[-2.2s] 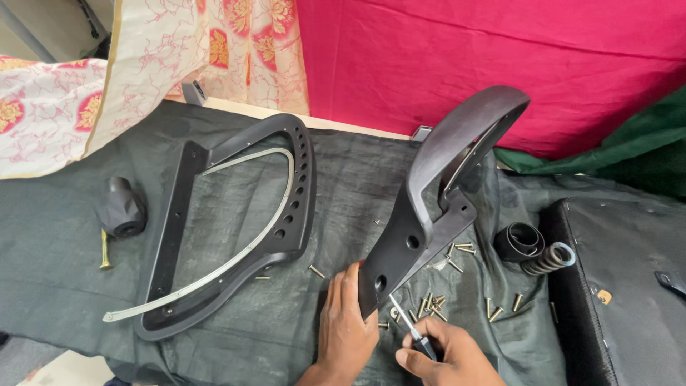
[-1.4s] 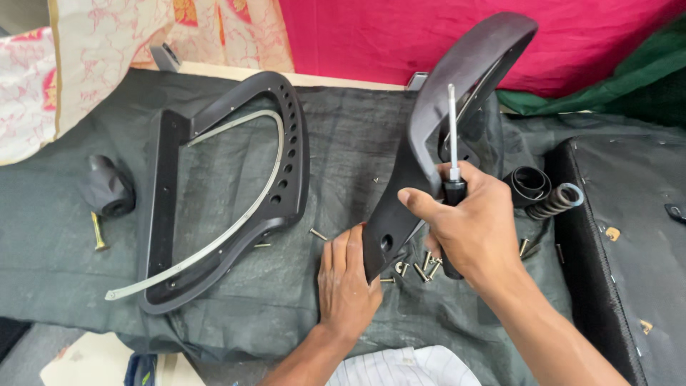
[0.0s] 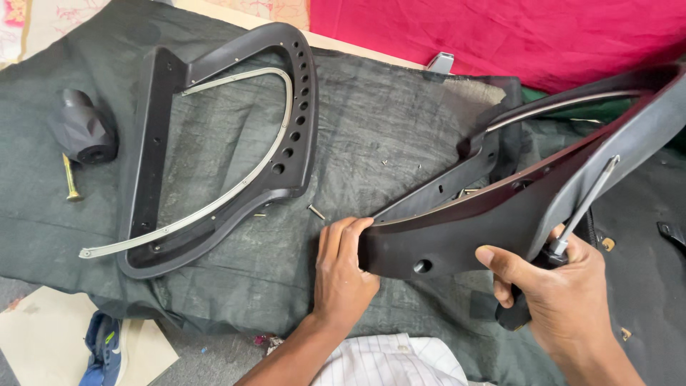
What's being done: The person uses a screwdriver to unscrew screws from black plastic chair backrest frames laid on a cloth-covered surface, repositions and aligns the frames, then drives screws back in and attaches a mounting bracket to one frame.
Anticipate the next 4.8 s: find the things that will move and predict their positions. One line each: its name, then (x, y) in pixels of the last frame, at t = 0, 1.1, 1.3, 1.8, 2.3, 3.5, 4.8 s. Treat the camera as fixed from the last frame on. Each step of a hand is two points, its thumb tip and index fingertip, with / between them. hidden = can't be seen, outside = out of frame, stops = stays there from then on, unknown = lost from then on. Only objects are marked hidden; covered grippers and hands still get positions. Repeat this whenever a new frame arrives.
black-handled screwdriver: (554, 252) (504, 163) (491, 165) (438, 300) (401, 298) (395, 297) (402, 282)
black plastic chair frame with attached trim: (520, 198) (473, 131) (459, 120) (436, 110) (427, 107) (421, 117) (432, 108)
left hand: (369, 257)/(367, 220) (368, 243)/(360, 210) (365, 236)/(357, 213) (369, 233)/(358, 214) (367, 239)/(358, 219) (365, 238)/(355, 217) (363, 233)/(352, 215)
right hand: (485, 255)/(502, 252) (440, 162)/(465, 169) (454, 148)/(452, 162) (438, 313)/(426, 282) (403, 326)/(394, 288) (393, 324)/(402, 314) (410, 299)/(419, 301)

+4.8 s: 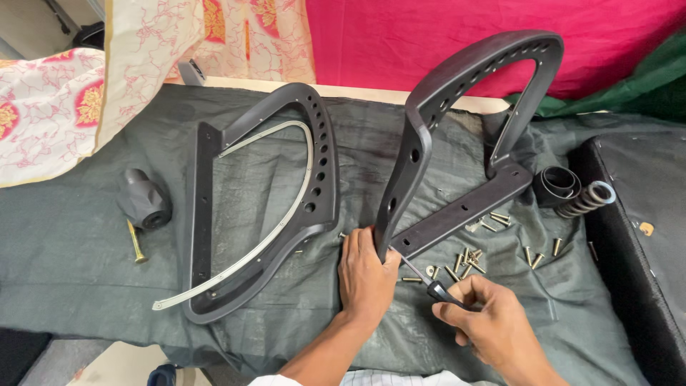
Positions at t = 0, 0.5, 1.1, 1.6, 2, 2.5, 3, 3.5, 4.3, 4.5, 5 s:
black-handled screwdriver: (435, 288) (429, 292) (426, 293) (430, 291) (431, 291) (431, 291) (428, 294) (432, 309) (429, 291) stops
black plastic chair frame with attached trim: (429, 129) (428, 130) (429, 127) (426, 130) (427, 128) (429, 129) (430, 133) (425, 130) (402, 130) (403, 128) (411, 130)
right hand: (445, 304)/(455, 305) (427, 308)/(432, 306) (417, 317)/(432, 300) (429, 294)/(427, 301) (426, 298)/(438, 323) (431, 308)/(435, 280) (421, 305)/(423, 291) (420, 283)/(403, 285) (461, 269)/(427, 280) (434, 312)/(424, 292) (436, 303)/(432, 287)

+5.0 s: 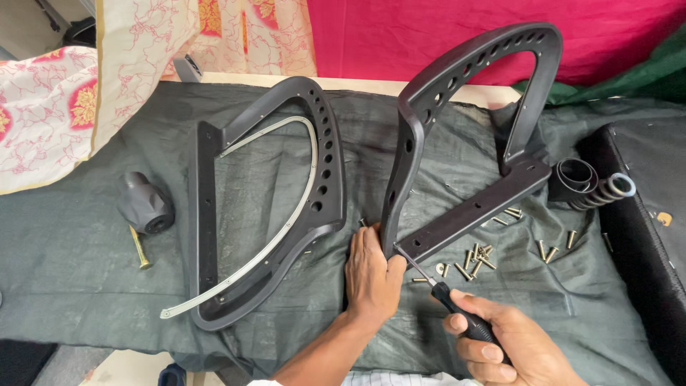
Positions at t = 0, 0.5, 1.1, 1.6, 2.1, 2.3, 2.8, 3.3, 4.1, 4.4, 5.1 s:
black-handled screwdriver: (443, 293) (432, 295) (450, 303) (523, 263) (529, 211) (544, 207) (587, 192) (645, 191) (679, 223) (652, 226) (583, 214)
black plastic chair frame with attached trim: (423, 123) (429, 125) (451, 134) (453, 120) (432, 122) (430, 113) (420, 99) (442, 109) (475, 106) (465, 136) (418, 169)
left hand: (394, 255)/(383, 231) (397, 255)/(386, 228) (409, 259)/(388, 231) (412, 258)/(397, 225) (408, 261)/(405, 236) (404, 259)/(402, 236) (382, 256)/(395, 234) (418, 252)/(426, 241) (429, 255)/(438, 216) (430, 274)/(431, 254) (430, 282)/(420, 277)
right hand: (455, 304)/(449, 286) (428, 311)/(428, 284) (445, 306)/(445, 302) (489, 264)/(498, 271) (491, 207)/(506, 211) (500, 209)/(510, 212) (534, 185)/(532, 198) (575, 185)/(580, 170) (611, 208)/(616, 188) (589, 214)/(582, 210) (534, 212)/(528, 222)

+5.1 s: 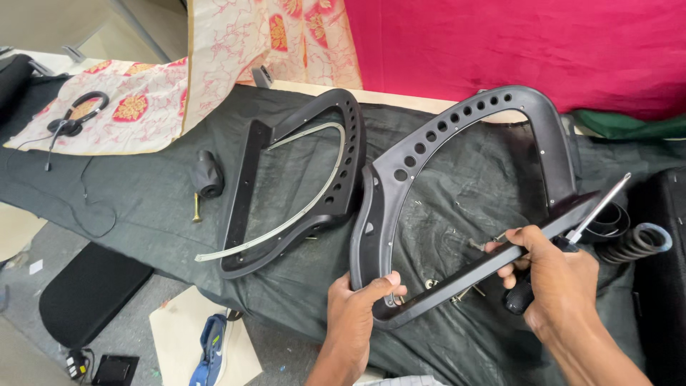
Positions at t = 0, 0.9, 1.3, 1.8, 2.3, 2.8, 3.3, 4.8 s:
black-handled screwdriver: (565, 243) (515, 280) (524, 283) (536, 265) (474, 224) (412, 199) (527, 237) (460, 278)
black plastic chair frame with attached trim: (405, 175) (369, 192) (373, 194) (378, 191) (332, 198) (287, 210) (372, 193) (588, 153)
black plastic chair frame: (332, 193) (334, 195) (328, 195) (306, 162) (303, 143) (292, 136) (297, 168) (261, 171)
curved silver trim strip: (315, 199) (315, 199) (315, 199) (244, 216) (230, 202) (237, 164) (274, 178) (279, 186)
left hand: (392, 275)/(392, 273) (248, 181)/(228, 191) (245, 172)/(230, 200) (215, 143)/(202, 170) (204, 120)/(191, 146) (197, 108)/(184, 135) (229, 147)/(216, 177) (415, 175)/(407, 168)
right hand: (515, 233)/(509, 243) (473, 256)/(469, 266) (481, 260)/(481, 256) (494, 245)/(486, 244) (438, 221)/(439, 216) (380, 197)/(380, 199) (480, 226)/(487, 217) (452, 266)/(411, 262)

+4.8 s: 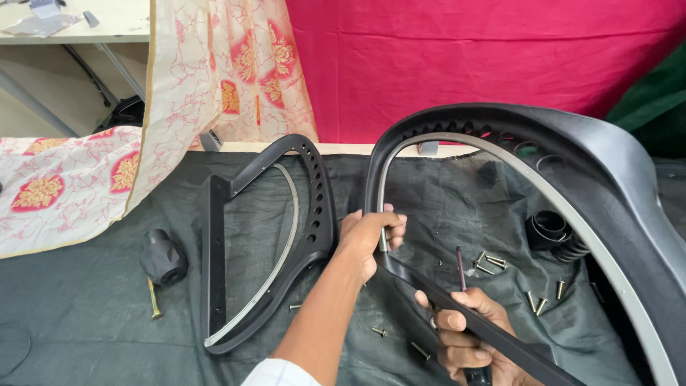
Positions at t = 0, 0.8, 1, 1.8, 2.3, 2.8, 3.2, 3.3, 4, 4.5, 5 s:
black-handled screwdriver: (467, 306) (571, 317) (671, 280) (491, 191) (506, 194) (511, 202) (499, 212) (498, 213) (540, 247) (575, 208) (580, 211)
black plastic chair frame with attached trim: (547, 177) (526, 156) (526, 159) (533, 190) (559, 196) (554, 204) (547, 214) (545, 215) (511, 208) (500, 206) (502, 209)
left hand: (404, 214)/(391, 208) (358, 209)/(345, 205) (358, 209)/(345, 206) (374, 230)/(362, 225) (376, 236)/(365, 231) (377, 227)/(366, 223) (376, 192)/(358, 197) (415, 196)/(410, 201) (431, 183)/(438, 199) (431, 190)/(435, 203) (423, 190)/(435, 202)
right hand: (457, 295)/(417, 299) (582, 264)/(552, 273) (632, 261)/(602, 268) (479, 140)/(470, 150) (476, 146)/(485, 147) (488, 147)/(487, 148) (477, 159)/(475, 164) (477, 160)/(473, 164) (494, 215)/(483, 236) (512, 209)/(537, 185) (515, 209)/(538, 190)

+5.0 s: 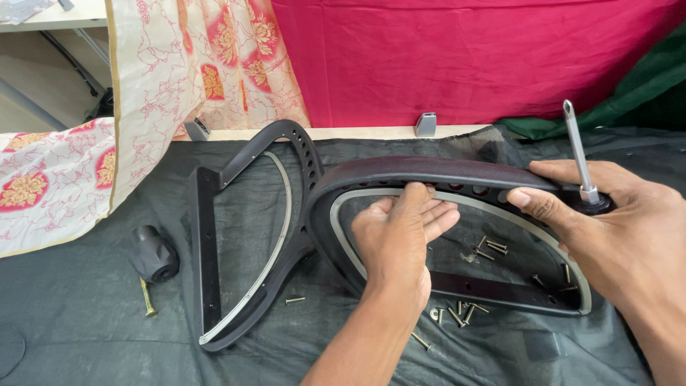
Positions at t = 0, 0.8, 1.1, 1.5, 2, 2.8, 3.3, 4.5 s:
black-handled screwdriver: (588, 196) (578, 198) (574, 197) (581, 195) (573, 193) (676, 182) (543, 231) (453, 266)
black plastic chair frame with attached trim: (504, 196) (496, 193) (497, 194) (499, 192) (494, 189) (521, 183) (477, 198) (423, 294)
left hand: (419, 178)/(432, 191) (430, 189)/(431, 191) (432, 192)/(434, 194) (434, 189)/(430, 194) (427, 176)/(450, 175) (458, 104)/(475, 105) (397, 126)/(428, 139) (363, 251)/(356, 244)
right hand: (518, 195)/(542, 174) (512, 203)/(534, 170) (518, 202)/(531, 165) (524, 197)/(534, 161) (515, 196)/(526, 161) (557, 235)/(585, 195) (507, 268)/(545, 245) (430, 280)/(437, 286)

